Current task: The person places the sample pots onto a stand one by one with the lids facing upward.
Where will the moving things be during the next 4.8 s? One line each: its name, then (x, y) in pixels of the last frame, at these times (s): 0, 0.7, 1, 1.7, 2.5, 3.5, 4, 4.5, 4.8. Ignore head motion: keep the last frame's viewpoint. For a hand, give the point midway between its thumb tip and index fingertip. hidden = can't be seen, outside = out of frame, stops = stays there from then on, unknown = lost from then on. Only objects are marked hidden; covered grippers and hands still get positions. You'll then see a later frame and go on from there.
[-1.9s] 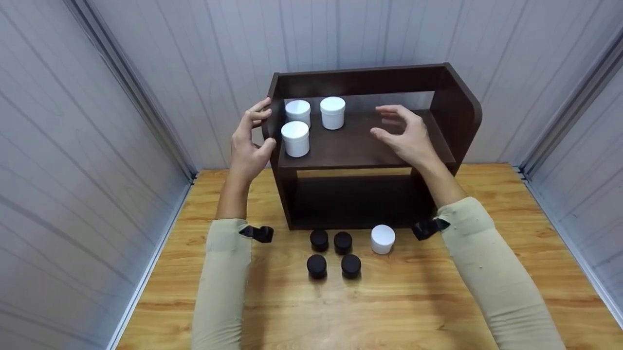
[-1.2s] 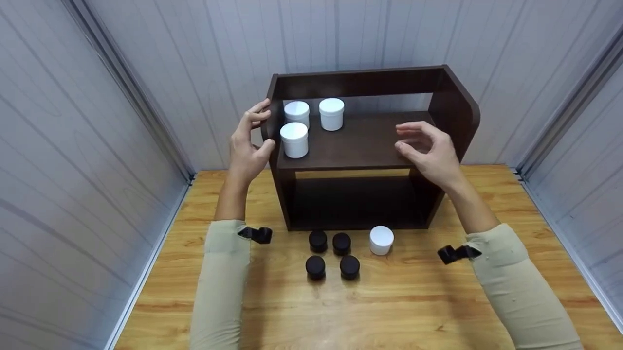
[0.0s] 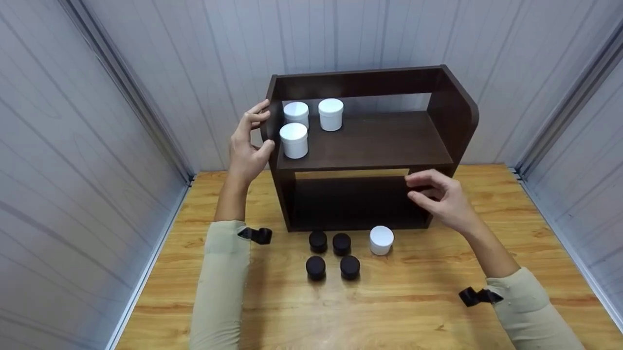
white sample pot: (382, 240) (382, 240) (382, 240) (382, 240) (381, 240) (380, 240) (383, 236) (383, 227) (384, 215)
right hand: (407, 187) (389, 211) (386, 219) (382, 231) (378, 240) (378, 240) (380, 237) (380, 229) (382, 217)

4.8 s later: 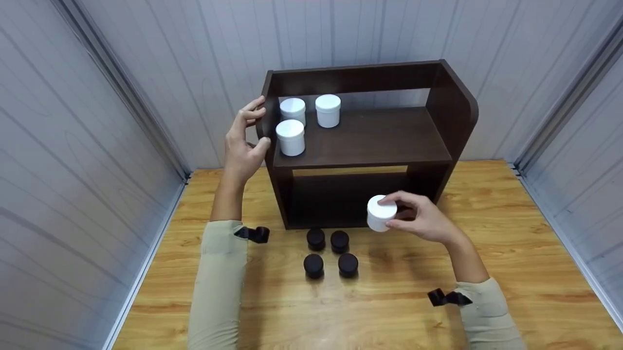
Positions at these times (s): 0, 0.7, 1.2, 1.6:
white sample pot: (382, 213) (381, 182) (372, 152) (358, 136)
right hand: (380, 214) (380, 182) (370, 151) (355, 133)

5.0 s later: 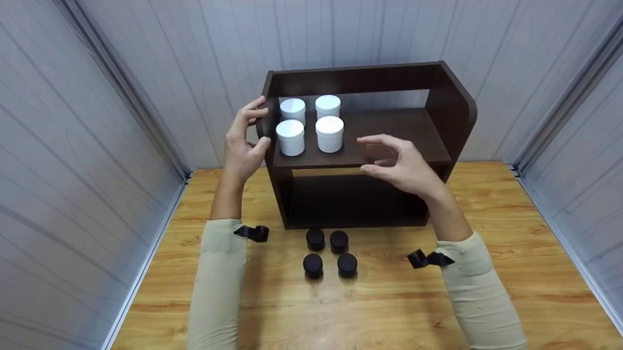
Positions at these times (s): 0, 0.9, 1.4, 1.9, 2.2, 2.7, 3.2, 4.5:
right hand: (357, 154) (358, 207) (359, 226) (353, 245) (351, 252) (348, 264) stops

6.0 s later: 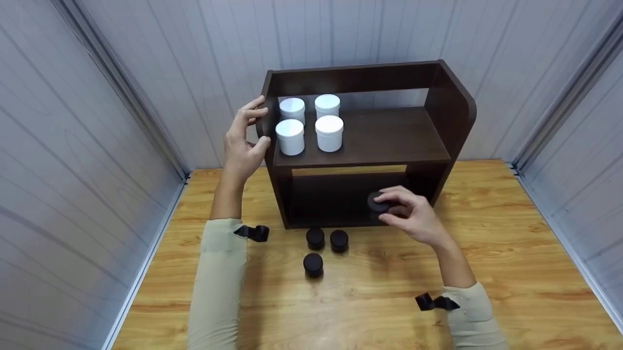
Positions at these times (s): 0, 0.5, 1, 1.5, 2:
black sample pot: (378, 205) (386, 172) (385, 144) (376, 120) (365, 105)
right hand: (376, 208) (384, 175) (383, 142) (372, 116) (359, 102)

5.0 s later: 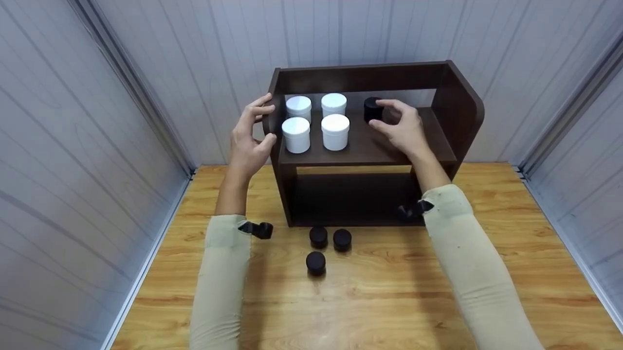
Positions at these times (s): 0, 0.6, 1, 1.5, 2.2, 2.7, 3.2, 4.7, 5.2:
right hand: (371, 110) (378, 122) (385, 130) (399, 150) (398, 182) (383, 202) (364, 220) (338, 240) (338, 242)

